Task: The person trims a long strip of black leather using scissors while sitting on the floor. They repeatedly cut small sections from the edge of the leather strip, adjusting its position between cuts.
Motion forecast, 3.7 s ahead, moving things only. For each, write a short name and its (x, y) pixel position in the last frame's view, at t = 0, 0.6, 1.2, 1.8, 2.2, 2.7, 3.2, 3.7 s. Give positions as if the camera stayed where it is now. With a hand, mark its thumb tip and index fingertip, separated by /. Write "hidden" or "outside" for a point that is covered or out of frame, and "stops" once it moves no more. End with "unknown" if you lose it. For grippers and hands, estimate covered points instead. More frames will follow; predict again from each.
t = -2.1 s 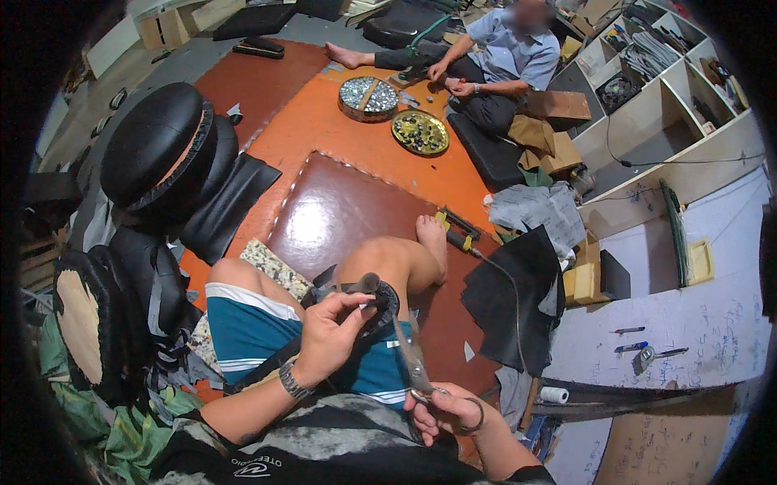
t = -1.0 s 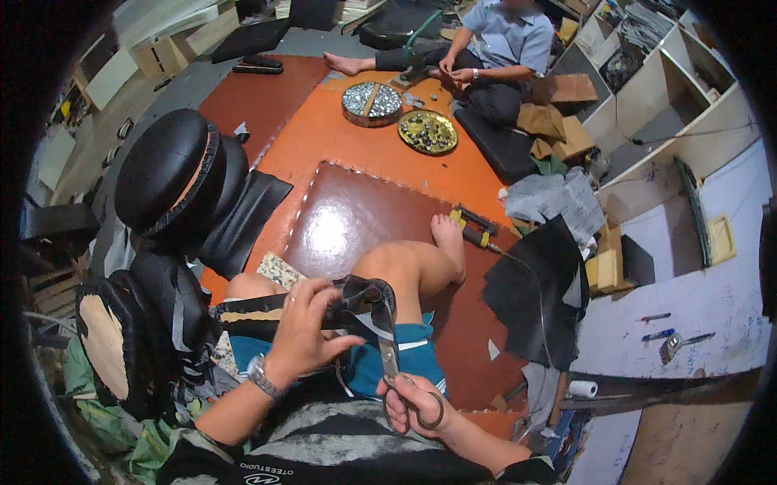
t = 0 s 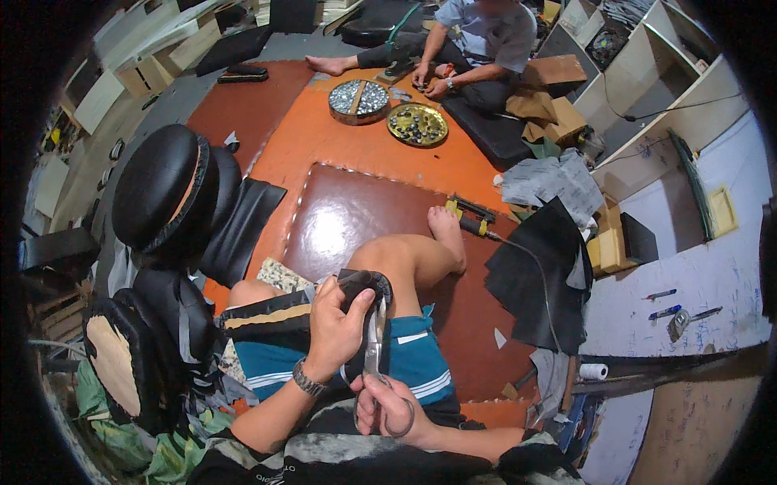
large metal scissors: (373, 358) (374, 354) (396, 360) (395, 357) (403, 355) (402, 350) (412, 350) (407, 346)
black leather offcut strip: (356, 287) (355, 292) (353, 299) (358, 324) (323, 313) (346, 320) (358, 319) (356, 326)
left hand: (369, 293)/(367, 290) (369, 302)/(370, 292) (360, 314)/(362, 309) (362, 347)/(364, 336) (309, 316)/(332, 295) (327, 321)/(332, 330) (378, 329)/(359, 297) (377, 328)/(369, 302)
right hand: (369, 374)/(353, 388) (364, 372)/(358, 385) (401, 384)/(389, 397) (397, 375)/(389, 389) (411, 381)/(405, 397) (412, 373)/(405, 389) (427, 373)/(418, 388) (422, 362)/(416, 386)

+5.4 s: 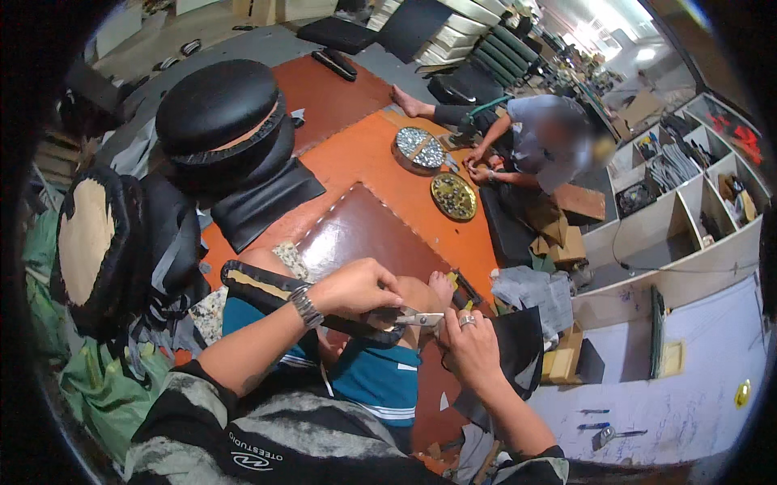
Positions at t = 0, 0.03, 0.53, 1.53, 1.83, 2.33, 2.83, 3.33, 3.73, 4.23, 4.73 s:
large metal scissors: (427, 320) (428, 319) (432, 318) (425, 318) (429, 313) (425, 309) (421, 313) (415, 309) (410, 310) (407, 304) (396, 302)
long black leather-covered wooden pad: (306, 301) (304, 301) (308, 299) (306, 297) (298, 293) (295, 288) (294, 287) (291, 290) (294, 288) (292, 289) (305, 303)
black leather offcut strip: (384, 315) (385, 313) (379, 317) (391, 320) (397, 303) (397, 288) (398, 290) (403, 297) (406, 295) (406, 287) (348, 191)
left hand: (399, 301)/(394, 294) (404, 300)/(397, 293) (360, 341)/(376, 319) (377, 323)/(389, 317) (388, 308)/(389, 300) (391, 292)/(395, 287) (393, 293)/(391, 289) (394, 301)/(395, 296) (396, 302)/(401, 297) (396, 295)/(400, 290) (342, 178)/(344, 169)
right hand: (450, 334)/(453, 314) (448, 334)/(451, 314) (451, 331)/(453, 308) (441, 335)/(445, 302) (452, 322)/(446, 300) (455, 315)/(441, 294) (450, 335)/(436, 308) (433, 323)/(422, 307) (425, 324)/(421, 315) (418, 318)/(415, 311) (429, 321)/(414, 295)

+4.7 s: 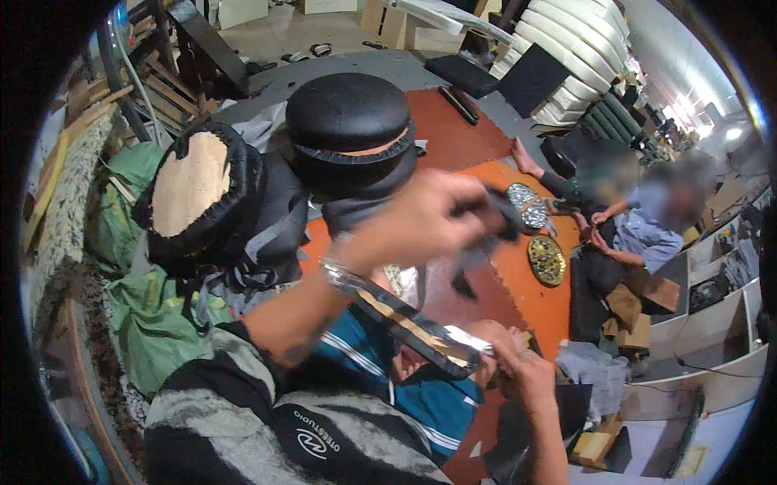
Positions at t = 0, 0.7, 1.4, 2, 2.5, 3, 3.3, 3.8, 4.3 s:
large metal scissors: (478, 346) (496, 426) hidden hidden hidden hidden hidden hidden hidden
long black leather-covered wooden pad: (404, 321) (404, 321) (416, 256) (439, 287) (528, 320) (539, 320) (505, 284) (503, 280) (508, 293)
left hand: (485, 224)/(486, 217) (288, 261)/(292, 208) (383, 180)/(449, 218) (411, 226)/(464, 260) (493, 319)/(496, 312) (517, 332)/(515, 327) (480, 228)/(499, 250) (496, 253)/(496, 251) (493, 199)/(508, 213)
right hand: (500, 371)/(497, 343) (492, 420)/(489, 426) (491, 422)/(499, 416) (556, 363)/(581, 333) (546, 309)/(513, 304) (558, 311)/(532, 305) (481, 289)/(488, 285) (476, 301)/(474, 307) (484, 297)/(473, 307)

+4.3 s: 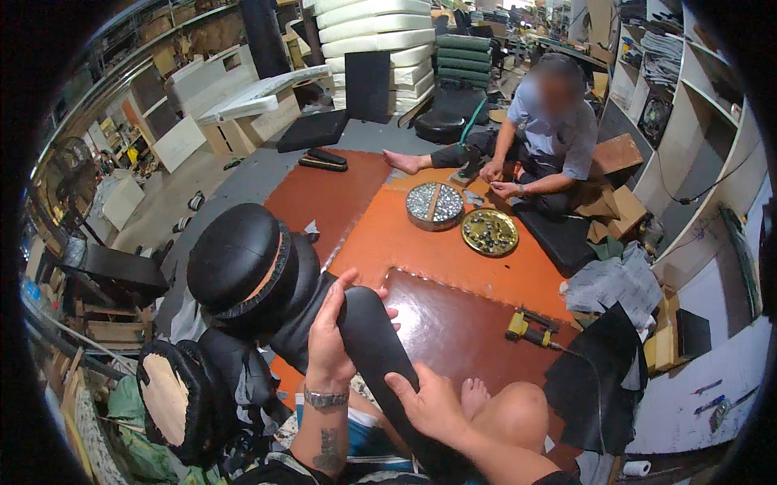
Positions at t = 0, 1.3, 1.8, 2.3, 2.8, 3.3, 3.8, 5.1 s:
long black leather-covered wooden pad: (391, 370) (504, 337) (515, 363) (493, 382) (477, 379) (460, 388) (473, 366) (427, 363)
yellow pneumatic staple gun: (533, 327) (533, 327) (533, 327) (533, 327) (533, 327) (533, 327) (533, 327) (510, 375)
left hand: (329, 284)/(360, 277) (459, 443)/(458, 409) (442, 455)/(440, 414) (421, 455)/(414, 429) (401, 451)/(407, 438) (413, 451)/(421, 442) (398, 380)/(395, 366) (377, 355)/(369, 346)
right hand: (389, 373)/(401, 375) (539, 318)/(496, 315) (599, 300)/(547, 285) (588, 314)/(553, 287) (535, 316)/(519, 306) (487, 341)/(487, 313) (539, 347)/(534, 350) (512, 375)/(505, 362)

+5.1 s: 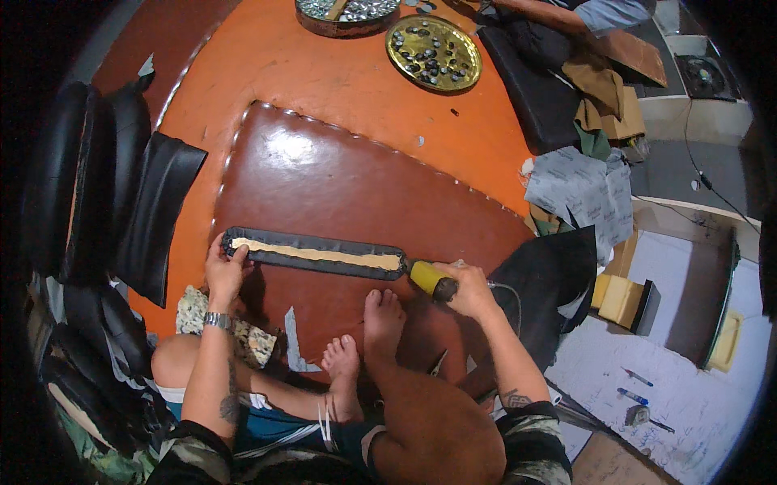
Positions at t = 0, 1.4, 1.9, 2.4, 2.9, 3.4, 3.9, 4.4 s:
long black leather-covered wooden pad: (316, 253) outside hidden hidden hidden hidden hidden hidden
yellow pneumatic staple gun: (435, 281) (495, 287) hidden hidden hidden hidden (536, 461) (536, 461)
left hand: (244, 247)/(232, 232) (204, 287)/(205, 274) (135, 420)/(136, 392) (158, 456)/(152, 413) (123, 449)/(149, 436) (186, 465)/(244, 436) outside/(388, 469) outside/(361, 440)
right hand: (439, 288)/(431, 266) (477, 280)/(490, 261) (696, 254)/(673, 204) (632, 218)/(612, 191) (672, 264)/(625, 210) (655, 254)/(639, 217) (657, 472)/(652, 463) outside/(435, 260)

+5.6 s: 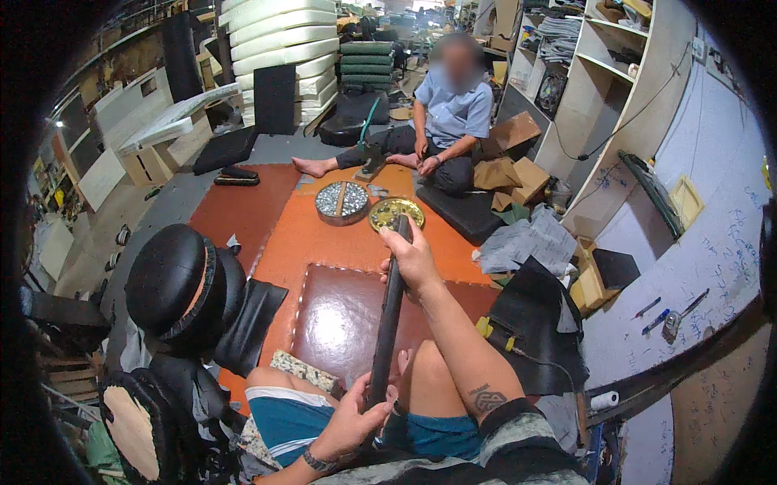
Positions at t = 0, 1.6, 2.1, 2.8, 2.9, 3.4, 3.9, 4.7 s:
long black leather-covered wooden pad: (390, 315) (400, 313) (341, 287) (244, 163) stops
rectangular black leather sheet: (251, 326) (251, 326) (251, 326) (251, 326) (251, 326) (249, 323) (254, 330) (253, 309)
left hand: (392, 404)/(385, 375) (374, 400)/(369, 378) (321, 307)/(331, 307) (307, 351)/(302, 345) (305, 355)/(299, 350) (261, 324)/(264, 333) (234, 358)/(244, 368) (228, 332)/(234, 342)
right hand: (382, 229)/(392, 221) (412, 221)/(439, 207) (420, 237)/(426, 224) (365, 276)/(353, 249) (350, 414)/(314, 412) (400, 308)/(386, 267) (370, 394)/(355, 374) (326, 395)/(309, 367)

